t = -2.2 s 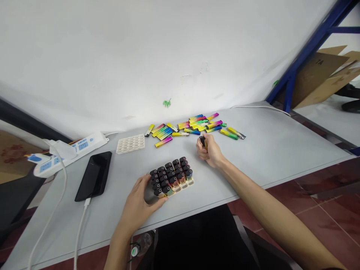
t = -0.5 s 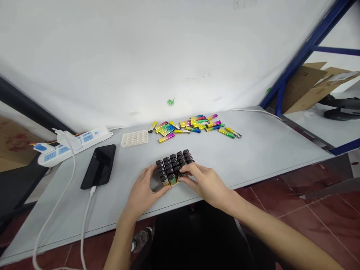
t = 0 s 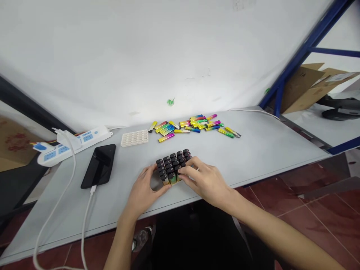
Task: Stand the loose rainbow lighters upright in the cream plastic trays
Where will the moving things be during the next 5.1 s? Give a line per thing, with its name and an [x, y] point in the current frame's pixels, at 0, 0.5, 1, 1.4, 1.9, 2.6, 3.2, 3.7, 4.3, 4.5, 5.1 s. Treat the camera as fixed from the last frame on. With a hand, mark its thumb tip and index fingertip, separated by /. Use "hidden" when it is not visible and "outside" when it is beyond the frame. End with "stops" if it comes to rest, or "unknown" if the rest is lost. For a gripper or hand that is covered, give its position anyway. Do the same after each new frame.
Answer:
green-yellow lighter: [226, 133] [226, 133] [226, 133] [226, 133] [225, 132] [223, 139] [202, 135] [208, 138] [209, 138] [209, 138] [205, 148]
right hand: [183, 175]/[182, 173] [182, 179]/[181, 176] [180, 181]/[179, 179] [181, 178]/[180, 177] [226, 137]/[229, 131] [222, 138]/[222, 140] [203, 129]/[196, 135] [207, 128]/[208, 144] [208, 127]/[210, 143] [208, 130]/[210, 143] [206, 146]/[205, 146]

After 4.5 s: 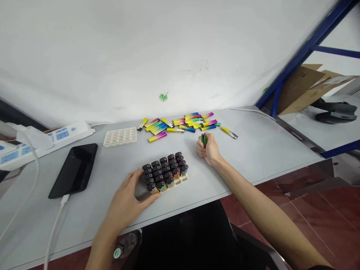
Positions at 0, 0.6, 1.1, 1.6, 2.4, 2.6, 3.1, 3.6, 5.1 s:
green-yellow lighter: [204, 140] [200, 152] [180, 177] [177, 176] stops
silver-yellow lighter: [229, 132] [229, 132] [229, 132] [229, 132] [232, 135] [222, 134] [211, 138] [219, 137] [194, 172]
right hand: [204, 130]/[205, 145] [201, 150]/[200, 149] [183, 183]/[179, 174] [184, 183]/[179, 177] [231, 130]/[233, 132] [219, 124]/[218, 128] [212, 128]/[207, 135] [218, 127]/[218, 142] [194, 171]/[194, 164]

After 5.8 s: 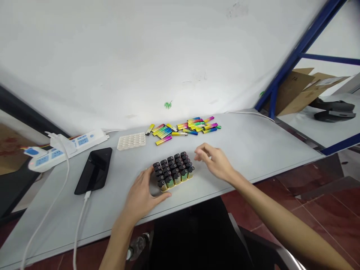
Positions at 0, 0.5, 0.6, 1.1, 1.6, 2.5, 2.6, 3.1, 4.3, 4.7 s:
cream tray filled with lighters: [173, 172] [157, 182] [150, 187] [134, 167] [126, 141] stops
cream plastic tray: [132, 141] [131, 142] [131, 143] [170, 137] [189, 146] [189, 150] stops
magenta-yellow lighter: [210, 126] [210, 126] [210, 126] [210, 126] [210, 126] [210, 126] [210, 126] [211, 126] [192, 142] [196, 140]
left hand: [166, 189]/[154, 167] [150, 202]/[137, 183] [144, 207]/[130, 188] [137, 182]/[110, 167] [128, 151]/[105, 139] [186, 159]/[187, 153] [186, 159]/[187, 153] [187, 160]/[188, 154] [188, 161]/[181, 146] [188, 161]/[182, 147]
right hand: [195, 152]/[195, 155] [143, 144]/[144, 142] [140, 145]/[142, 143] [182, 142]/[183, 140] [198, 145]/[201, 148] [202, 152]/[194, 143] [202, 150]/[195, 142] [204, 127]/[215, 121] [193, 153]/[191, 131] [193, 151]/[192, 131]

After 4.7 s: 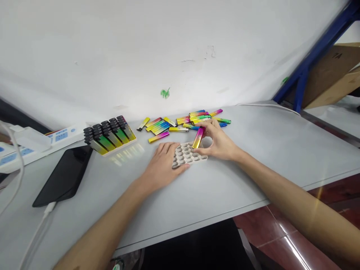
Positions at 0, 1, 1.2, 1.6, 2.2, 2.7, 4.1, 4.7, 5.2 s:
cream plastic tray: [189, 154] [190, 154] [190, 154] [190, 154] [190, 154] [190, 154] [204, 162] [207, 166] [203, 163]
magenta-yellow lighter: [198, 137] [198, 138] [197, 140] [199, 134] [204, 132] [216, 130] [206, 135] [191, 152] [184, 152]
left hand: [188, 165]/[181, 146] [188, 164]/[183, 147] [188, 165]/[183, 147] [187, 165]/[183, 147] [188, 165]/[183, 147] [188, 165]/[183, 148] [199, 184]/[187, 158] [205, 189]/[186, 168] [196, 185]/[181, 164]
right hand: [195, 152]/[194, 125] [197, 149]/[193, 130] [197, 150]/[192, 134] [197, 143]/[195, 127] [201, 129]/[201, 130] [219, 112]/[215, 133] [203, 129]/[203, 135] [189, 157]/[190, 149] [201, 133]/[201, 127]

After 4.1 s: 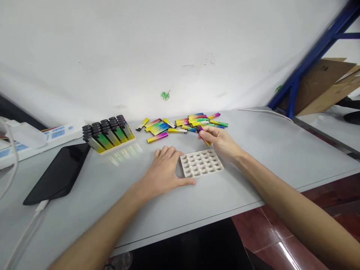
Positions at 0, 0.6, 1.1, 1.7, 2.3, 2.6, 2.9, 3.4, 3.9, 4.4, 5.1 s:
cream plastic tray: [201, 163] [205, 167] [201, 164] [201, 166] [200, 166] [201, 167] [200, 167] [198, 172] [201, 178] stops
magenta-yellow lighter: [204, 137] [190, 153] [182, 153] [182, 153] [182, 153] [182, 153] [179, 154] [175, 159] [180, 162] [181, 162] [178, 162]
blue-yellow lighter: [191, 129] [191, 129] [191, 129] [210, 129] [210, 134] [218, 132] [220, 133] [217, 135] [199, 155] [192, 162] [184, 168]
left hand: [197, 184]/[185, 158] [202, 189]/[184, 168] [194, 185]/[179, 165] [193, 186]/[179, 166] [190, 183]/[177, 167] [187, 160]/[176, 163] [183, 159]/[175, 163] [179, 166]/[176, 167] [182, 169]/[179, 170] [191, 167]/[183, 167] [190, 168]/[183, 163]
right hand: [202, 130]/[201, 136] [187, 157]/[189, 149] [200, 134]/[200, 129] [217, 116]/[216, 123] [208, 122]/[207, 130] [216, 117]/[217, 136] [216, 119]/[220, 136] [213, 120]/[217, 138] [196, 145]/[196, 146] [191, 159]/[192, 153] [220, 132]/[218, 126]

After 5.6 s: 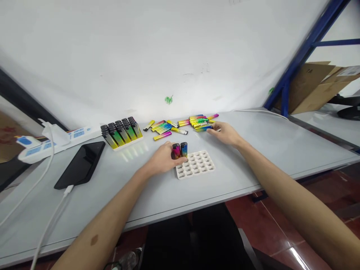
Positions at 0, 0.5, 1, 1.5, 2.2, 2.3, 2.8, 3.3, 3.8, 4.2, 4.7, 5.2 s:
blue-yellow lighter: [205, 128] [209, 131] [212, 131] [211, 132] [201, 135] [202, 134] [195, 142] [192, 145] [192, 149] stops
right hand: [208, 130]/[210, 132] [205, 122]/[206, 132] [208, 122]/[212, 134] [207, 123]/[211, 135] [199, 130]/[192, 134] [200, 128]/[191, 133] [194, 141]/[196, 139] [191, 148]/[193, 141] [191, 153]/[194, 147] [209, 130]/[206, 128] [213, 134]/[213, 128] [206, 125]/[206, 131]

